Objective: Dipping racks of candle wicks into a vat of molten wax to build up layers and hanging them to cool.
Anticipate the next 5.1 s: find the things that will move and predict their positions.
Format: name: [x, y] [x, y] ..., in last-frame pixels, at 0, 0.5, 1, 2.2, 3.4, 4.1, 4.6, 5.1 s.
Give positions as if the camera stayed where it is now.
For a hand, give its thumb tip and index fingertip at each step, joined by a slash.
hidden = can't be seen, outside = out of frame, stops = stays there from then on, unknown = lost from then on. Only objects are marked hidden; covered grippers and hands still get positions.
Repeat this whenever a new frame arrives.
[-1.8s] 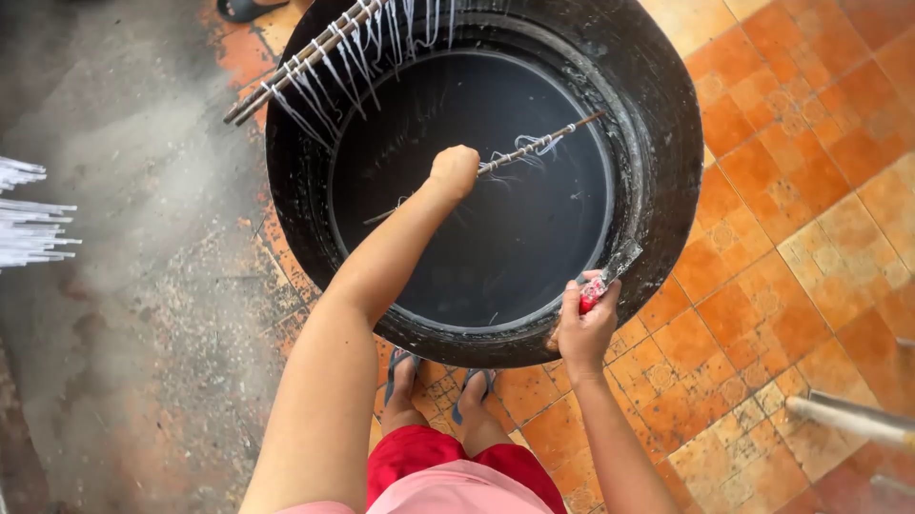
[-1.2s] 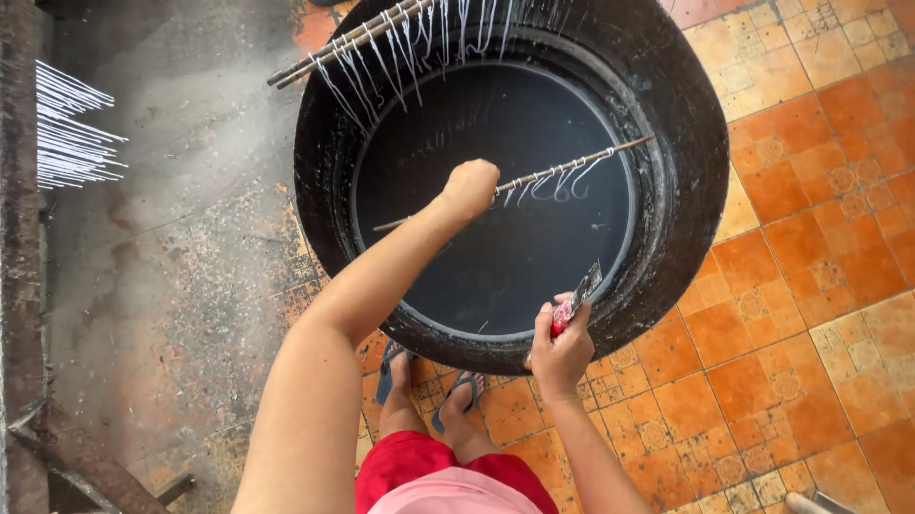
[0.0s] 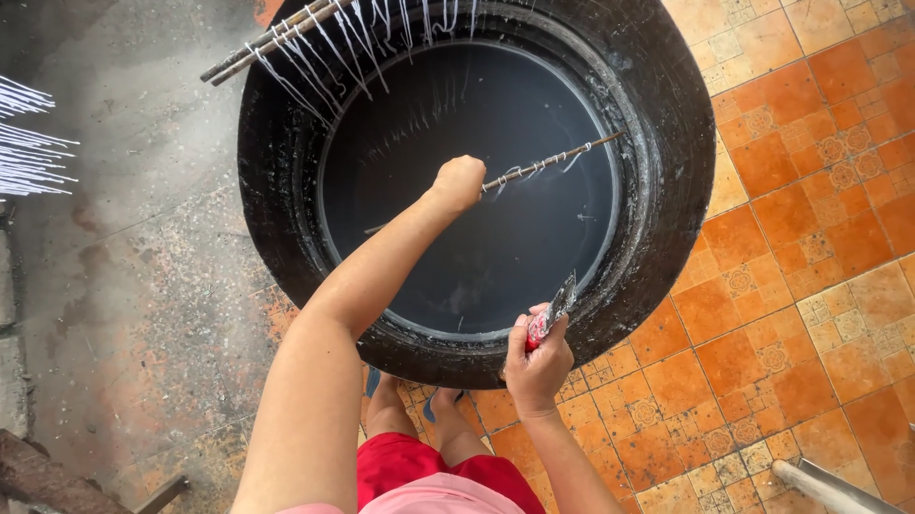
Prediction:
left hand: [476, 196]/[473, 183] [465, 197]/[462, 184] [476, 203]/[471, 189] [476, 211]/[473, 200] [469, 207]/[467, 194] [476, 210]/[472, 202] [476, 208]/[471, 201] [473, 201]/[468, 194]

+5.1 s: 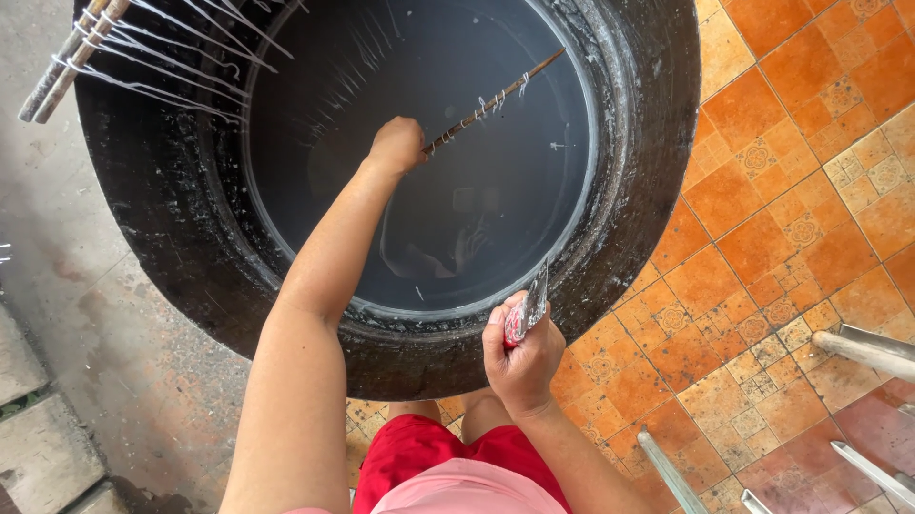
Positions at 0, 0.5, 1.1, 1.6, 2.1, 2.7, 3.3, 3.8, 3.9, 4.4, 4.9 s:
wooden rod with hanging white wicks: [439, 141] [446, 155] [447, 153] [449, 161] [449, 161] [450, 164] [354, 197] [313, 252] [307, 250] [324, 234] [325, 231]
red-handled metal scraper: [522, 317] [523, 315] [524, 315] [525, 314] [525, 316] [518, 315] [537, 200] [431, 229] [424, 232] [445, 214] [455, 201]
left hand: [425, 162]/[417, 154] [426, 177]/[423, 175] [430, 171]/[425, 165] [435, 177]/[429, 172] [435, 178]/[429, 175] [434, 182]/[429, 177] [327, 197]/[312, 191] [282, 265]/[272, 246] [279, 261]/[273, 243] [337, 254]/[327, 242] [244, 244]/[226, 210]
right hand: [499, 312]/[506, 306] [502, 313]/[509, 306] [501, 313]/[508, 306] [503, 312]/[509, 308] [503, 311]/[510, 307] [497, 309]/[509, 307] [486, 213]/[496, 164] [427, 252]/[427, 226] [422, 259]/[417, 227] [436, 241]/[437, 208] [448, 236]/[448, 196]

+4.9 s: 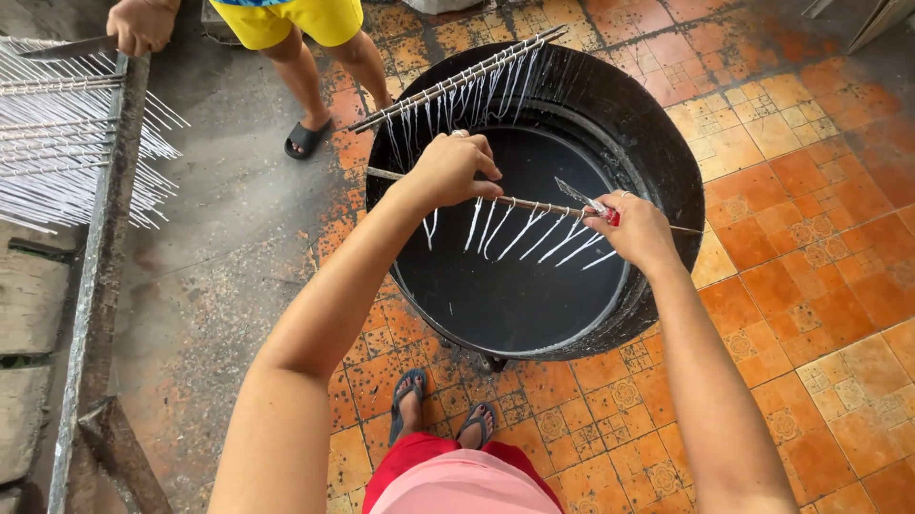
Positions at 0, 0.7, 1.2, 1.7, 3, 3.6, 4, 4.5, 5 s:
wooden rod with hanging white wicks: [532, 204] [536, 210] [536, 212] [534, 213] [541, 202] [540, 198] [539, 197] [551, 185] [554, 170]
red-handled metal scraper: [599, 208] [603, 214] [607, 218] [603, 213] [660, 201] [673, 219] [635, 213] [659, 259] [629, 253]
left hand: [499, 194]/[495, 179] [481, 198]/[485, 195] [444, 191]/[450, 184] [430, 196]/[437, 191] [433, 186]/[432, 181] [423, 179]/[423, 175] [423, 180]/[423, 177] [423, 173]/[421, 170] [418, 157]/[416, 156]
right hand: [591, 224]/[593, 208] [596, 228]/[601, 212] [599, 232]/[603, 216] [594, 230]/[599, 213] [640, 211]/[642, 201] [655, 224]/[660, 215] [621, 220]/[628, 208] [649, 261]/[654, 262] [619, 255]/[628, 259]

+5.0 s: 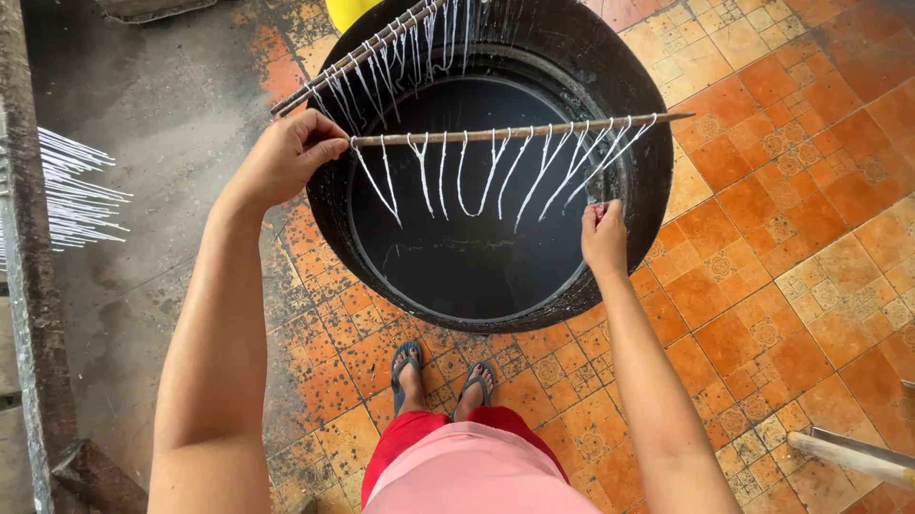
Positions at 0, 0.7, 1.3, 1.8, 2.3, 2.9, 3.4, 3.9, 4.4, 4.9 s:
wooden rod with hanging white wicks: [500, 133] [486, 108] [492, 109] [496, 100] [500, 95] [491, 87] [493, 91] [491, 87] [493, 76] [498, 78]
red-handled metal scraper: [598, 206] [548, 251] [552, 176] [537, 206] [529, 183] [521, 235] [519, 154] [491, 186] [491, 215] [478, 166]
left hand: [343, 141]/[341, 140] [341, 128]/[338, 126] [348, 134]/[344, 134] [350, 128]/[349, 127] [347, 127]/[347, 127] [335, 123]/[335, 122] [335, 128]/[335, 127] [332, 127]/[332, 127] [335, 123]/[335, 123] [340, 131]/[340, 130]
right hand: [588, 209]/[598, 211] [551, 261]/[562, 261] [550, 185]/[559, 184] [536, 217]/[543, 225] [527, 192]/[535, 192] [525, 239]/[535, 245] [512, 165]/[519, 159] [489, 196]/[499, 198] [491, 225]/[504, 225] [473, 179]/[480, 172]

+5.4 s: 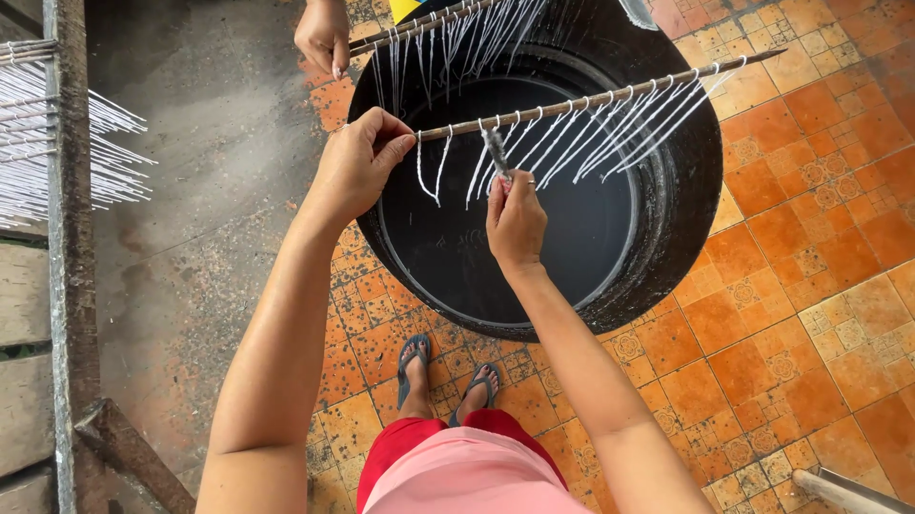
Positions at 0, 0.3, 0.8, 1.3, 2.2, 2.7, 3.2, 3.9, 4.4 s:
wooden rod with hanging white wicks: [579, 103] [594, 96] [590, 86] [592, 81] hidden hidden hidden hidden hidden
red-handled metal scraper: [503, 170] [488, 211] [494, 262] [468, 182] [555, 273] [621, 262] [692, 214] [638, 200] [588, 254]
left hand: [409, 135]/[408, 134] [416, 131]/[414, 129] [425, 123]/[422, 123] [428, 120]/[424, 126] unknown
right hand: [496, 182]/[507, 179] [486, 221]/[496, 225] [497, 269]/[509, 268] [468, 197]/[475, 201] [550, 290]/[562, 288] [606, 274]/[612, 270] [674, 223]/[682, 218] [629, 212]/[636, 218] [581, 269]/[592, 271]

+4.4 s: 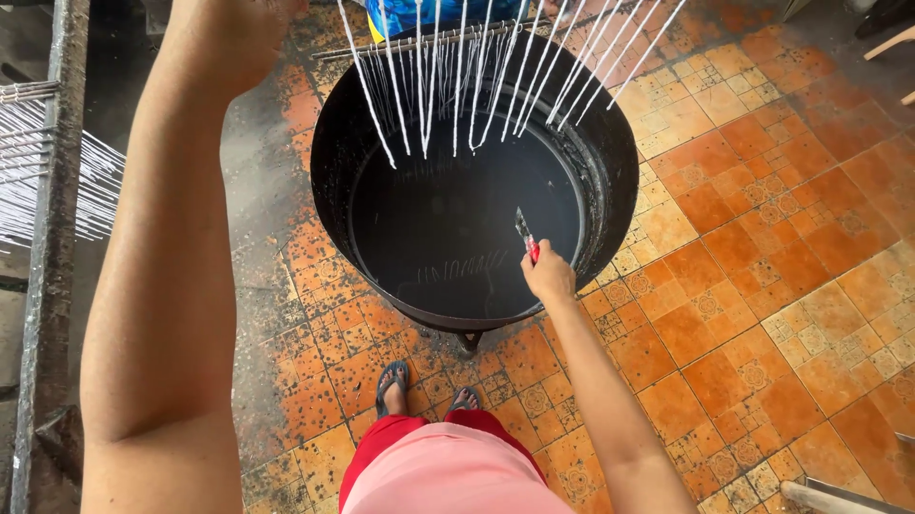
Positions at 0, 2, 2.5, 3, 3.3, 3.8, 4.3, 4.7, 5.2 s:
red-handled metal scraper: [530, 244] [257, 262] outside outside outside outside [21, 176] [57, 167] [52, 161]
right hand: [525, 257]/[536, 260] [250, 272]/[267, 265] outside outside outside outside [1, 192]/[13, 191] [39, 181]/[50, 181] [37, 176]/[45, 175]

